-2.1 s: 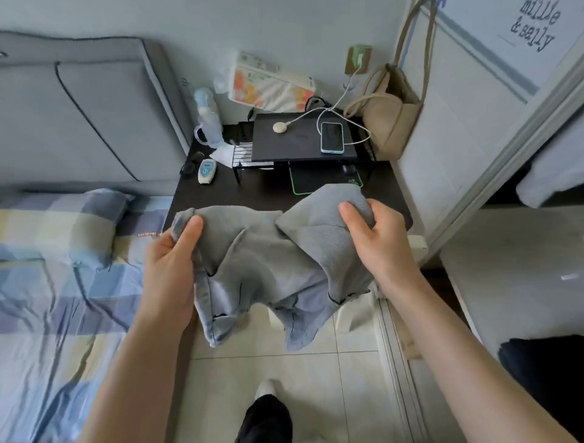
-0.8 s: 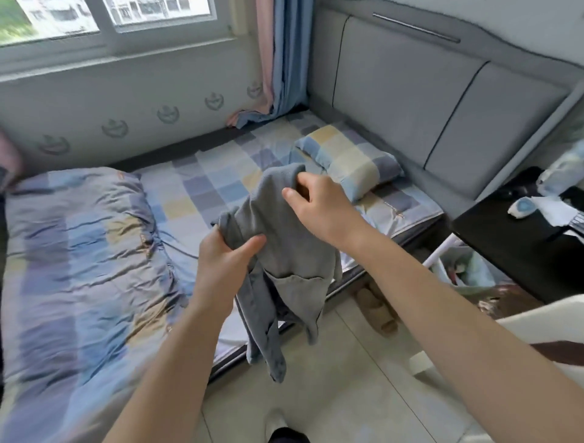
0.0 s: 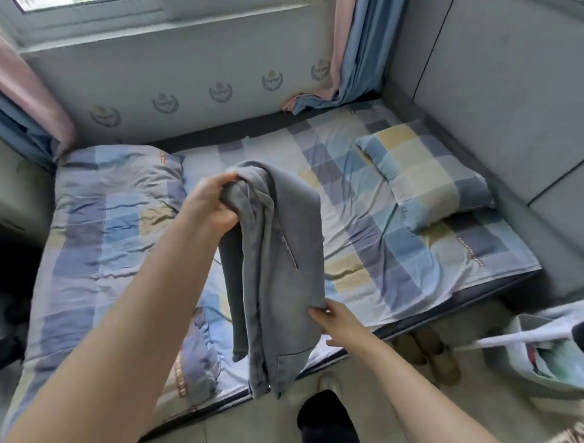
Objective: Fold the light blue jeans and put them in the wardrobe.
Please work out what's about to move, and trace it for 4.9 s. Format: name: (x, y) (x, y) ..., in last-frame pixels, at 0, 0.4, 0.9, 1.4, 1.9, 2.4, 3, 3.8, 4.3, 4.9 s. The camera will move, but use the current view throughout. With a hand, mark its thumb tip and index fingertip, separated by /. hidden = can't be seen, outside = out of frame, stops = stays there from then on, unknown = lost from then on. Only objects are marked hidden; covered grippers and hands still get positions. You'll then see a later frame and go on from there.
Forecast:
light blue jeans: (276, 269) (300, 277) (300, 277) (297, 262) (299, 247) (319, 218) (294, 235) (340, 312) (310, 311) (289, 279)
left hand: (236, 173)/(248, 177) (269, 283)/(256, 268) (283, 331)/(294, 312) (331, 298)/(342, 271) (343, 233)/(345, 232) (337, 148)/(338, 153) (232, 144)/(234, 154) (195, 434)/(228, 316) (166, 259)/(185, 253) (213, 246)/(214, 248)
right hand: (310, 310)/(305, 307) (359, 273)/(354, 268) (348, 316)/(367, 300) (346, 288)/(343, 288) (323, 304)/(333, 304) (313, 307)/(337, 277) (388, 205)/(371, 210) outside/(579, 143) (461, 205)/(459, 192) (328, 206)/(330, 208)

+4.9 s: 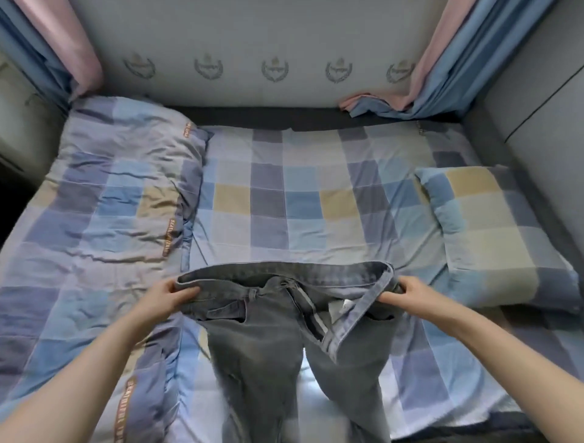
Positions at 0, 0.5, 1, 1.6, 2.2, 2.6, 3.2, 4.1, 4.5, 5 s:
light blue jeans: (287, 338) (293, 282) (293, 282) (292, 314) (280, 338) (275, 347) (285, 330) (296, 323) (302, 328) (292, 322)
left hand: (197, 293)/(199, 293) (223, 177)/(211, 166) (244, 350)/(225, 335) (239, 427)/(218, 405) outside outside outside (339, 426)/(350, 425) outside/(333, 439) (313, 429)/(304, 434)
right hand: (373, 297)/(373, 298) (343, 186)/(357, 175) (347, 322)/(360, 317) outside/(271, 429) outside/(260, 435) outside outside (357, 391)/(356, 391) (377, 425)/(368, 425) (393, 403)/(393, 401)

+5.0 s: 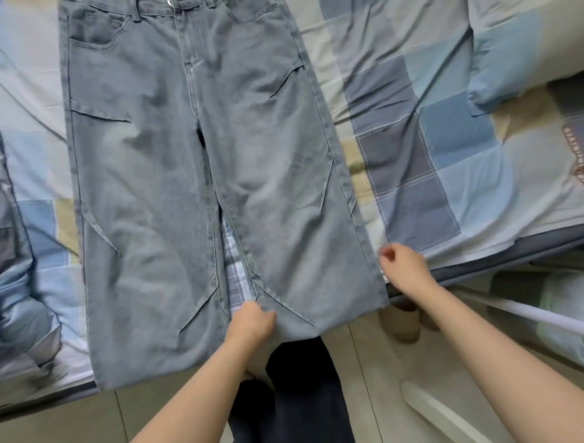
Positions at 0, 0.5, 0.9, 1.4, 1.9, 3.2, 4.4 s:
light blue jeans: (219, 183) (213, 169) (198, 172) (175, 155) (185, 170) (151, 208) (166, 222)
left hand: (270, 314)/(260, 320) (268, 199)/(267, 212) (234, 147)/(240, 147) (177, 156)/(187, 130) (99, 215)/(102, 220) (171, 326)/(163, 329) (115, 388)/(107, 398)
right hand: (383, 257)/(383, 254) (309, 170)/(312, 146) (284, 116)/(277, 120) outside (65, 66)/(77, 58) (153, 419)/(160, 408) (232, 349)/(240, 351)

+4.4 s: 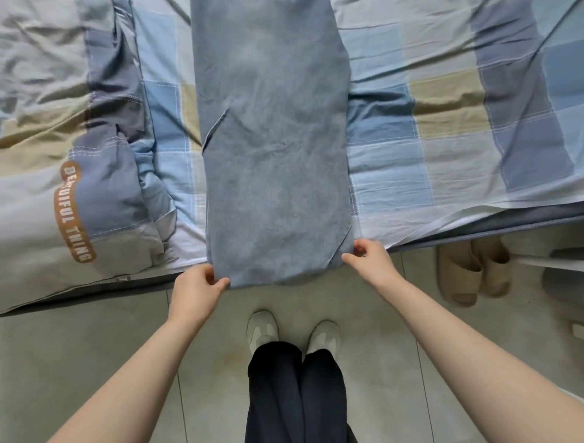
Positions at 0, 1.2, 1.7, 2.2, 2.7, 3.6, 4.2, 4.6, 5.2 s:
light blue jeans: (274, 132) (274, 154) (286, 188) (290, 206) (285, 89) (282, 119) (284, 30) outside (268, 8)
left hand: (225, 279)/(219, 286) (210, 263)/(214, 262) (247, 368)/(252, 353) (241, 431)/(233, 404) (190, 262)/(201, 265) (235, 307)/(224, 313) (188, 255)/(175, 236) outside (218, 115)/(219, 112)
right hand: (342, 257)/(349, 260) (352, 276)/(358, 244) (360, 361)/(346, 338) (375, 392)/(364, 369) (394, 229)/(377, 236) (358, 288)/(363, 293) (396, 228)/(377, 199) outside (333, 102)/(329, 114)

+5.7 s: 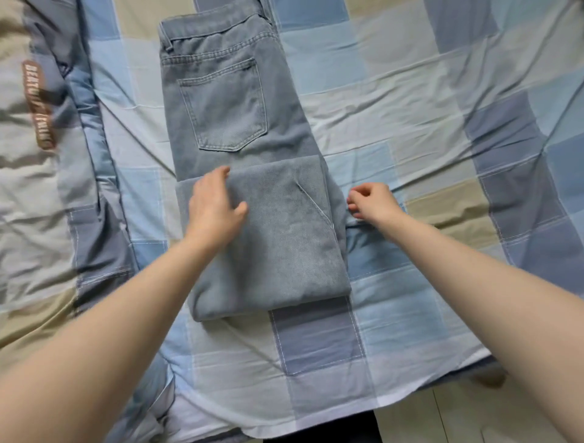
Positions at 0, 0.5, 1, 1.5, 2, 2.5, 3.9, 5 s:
light blue jeans: (257, 174) (248, 171) (240, 176) (238, 184) (256, 183) (247, 175) (233, 178) (255, 185)
left hand: (243, 203)/(222, 170) (281, 185)/(273, 174) (274, 273)/(284, 268) (284, 284)/(294, 286) (271, 172)/(265, 143) (184, 206)/(214, 184) (198, 225)/(191, 226) (192, 190)/(191, 200)
right hand: (348, 196)/(344, 198) (337, 188)/(346, 188) (314, 199)/(292, 202) (284, 199)/(297, 200) (292, 178)/(293, 187) (328, 191)/(300, 185) (300, 170)/(309, 183) (321, 135)/(335, 155)

